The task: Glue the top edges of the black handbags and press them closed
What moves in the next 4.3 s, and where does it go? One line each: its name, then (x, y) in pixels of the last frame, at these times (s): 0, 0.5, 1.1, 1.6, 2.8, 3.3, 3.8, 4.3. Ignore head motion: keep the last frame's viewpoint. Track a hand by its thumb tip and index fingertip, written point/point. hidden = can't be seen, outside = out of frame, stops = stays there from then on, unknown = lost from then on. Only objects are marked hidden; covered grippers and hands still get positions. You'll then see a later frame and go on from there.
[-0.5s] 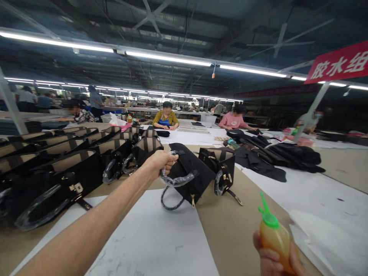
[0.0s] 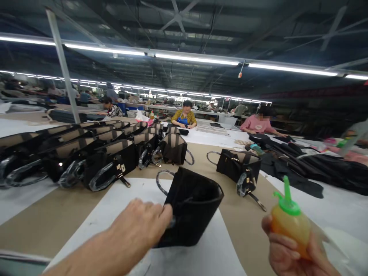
yellow glue bottle with green nozzle: (290, 227) (220, 178) (224, 181) (219, 181) (217, 183) (237, 198) (221, 199) (220, 188)
black handbag with plastic-wrapped handles: (189, 207) (178, 225) (178, 223) (163, 229) (176, 221) (136, 221) (146, 219) (148, 218)
left hand: (149, 231)/(168, 217) outside/(152, 258) (142, 228)/(144, 236) (136, 208)/(136, 202) (166, 188)/(170, 185) (154, 183)/(164, 187) (166, 186)/(171, 189) (167, 183)/(171, 186)
right hand: (297, 232)/(275, 212) (229, 174)/(216, 170) (230, 177)/(222, 173) (224, 176)/(219, 171) (220, 176)/(214, 174) (230, 210)/(234, 193) (218, 208)/(220, 191) (217, 192)/(222, 182)

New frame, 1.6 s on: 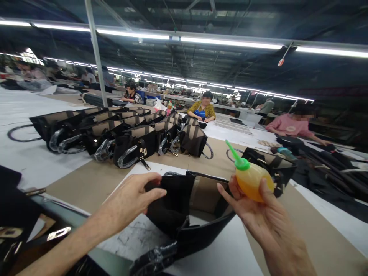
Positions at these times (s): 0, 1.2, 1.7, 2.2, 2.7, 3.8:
yellow glue bottle with green nozzle: (252, 181) (252, 183) (274, 202) (252, 199) (251, 187) (239, 194)
black handbag with plastic-wrapped handles: (190, 215) (199, 210) (162, 201) (168, 201) (169, 200) hidden
left hand: (166, 190)/(163, 185) (187, 177)/(191, 175) (180, 170)/(188, 175) (188, 175)/(192, 179) (189, 173)/(191, 175) unknown
right hand: (262, 176)/(253, 170) (259, 175)/(247, 172) (269, 213)/(268, 196) (249, 208)/(249, 191) (248, 191)/(253, 182) (238, 198)/(244, 186)

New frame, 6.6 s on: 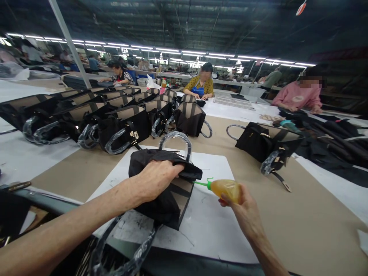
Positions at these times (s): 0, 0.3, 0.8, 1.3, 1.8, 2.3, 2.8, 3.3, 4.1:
yellow glue bottle with green nozzle: (225, 189) (221, 190) (222, 196) (223, 198) (221, 202) (221, 215) (223, 234) (221, 231) (222, 239)
black handbag with plastic-wrapped handles: (163, 188) (160, 192) (157, 200) (157, 202) stops
left hand: (169, 177)/(179, 171) (165, 183)/(176, 176) (156, 193)/(174, 186) (158, 193)/(171, 187) (158, 194)/(171, 189) (160, 195)/(173, 187) stops
right hand: (222, 190)/(228, 185) (218, 192)/(223, 185) (222, 197)/(224, 191) (222, 201)/(223, 194) (222, 204)/(221, 195) (220, 218)/(220, 207) (221, 241)/(221, 226) (220, 236)/(220, 222) (222, 239)/(218, 233)

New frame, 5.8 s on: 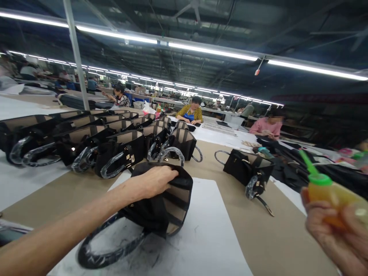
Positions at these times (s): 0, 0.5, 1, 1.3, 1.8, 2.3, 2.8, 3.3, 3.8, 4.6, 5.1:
yellow glue bottle with green nozzle: hidden (271, 198) (243, 177) (256, 185) (238, 188) (226, 185) (225, 183) (234, 186) (248, 212) (229, 210) (231, 210)
black handbag with plastic-wrapped handles: (156, 199) (172, 221) (173, 220) (174, 219) (170, 220) (171, 219) (174, 203) (178, 211) (144, 225) (144, 238) (145, 241)
left hand: (167, 185)/(174, 182) (182, 255)/(187, 272) unknown

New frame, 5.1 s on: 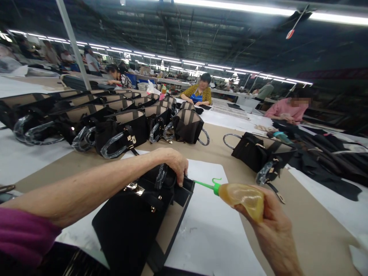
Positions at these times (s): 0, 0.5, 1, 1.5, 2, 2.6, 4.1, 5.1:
yellow glue bottle with green nozzle: (241, 199) (241, 205) (233, 206) (228, 224) (218, 245) (214, 256) (213, 213) (212, 224)
black handbag with plastic-wrapped handles: (144, 221) (144, 222) (144, 223) (145, 221) (146, 220) (148, 213) (144, 212) (142, 215)
left hand: (180, 187)/(182, 183) (180, 186)/(182, 181) (180, 185)/(180, 179) (179, 186)/(180, 181) (179, 185)/(181, 179) (180, 181)/(180, 176) (152, 208)/(170, 193) (150, 217)/(171, 191)
right hand: (238, 204)/(247, 189) (236, 209)/(243, 195) (231, 207)/(234, 195) (225, 227)/(230, 210) (214, 250)/(221, 231) (213, 261)/(215, 241) (212, 215)/(214, 205) (212, 225)/(211, 215)

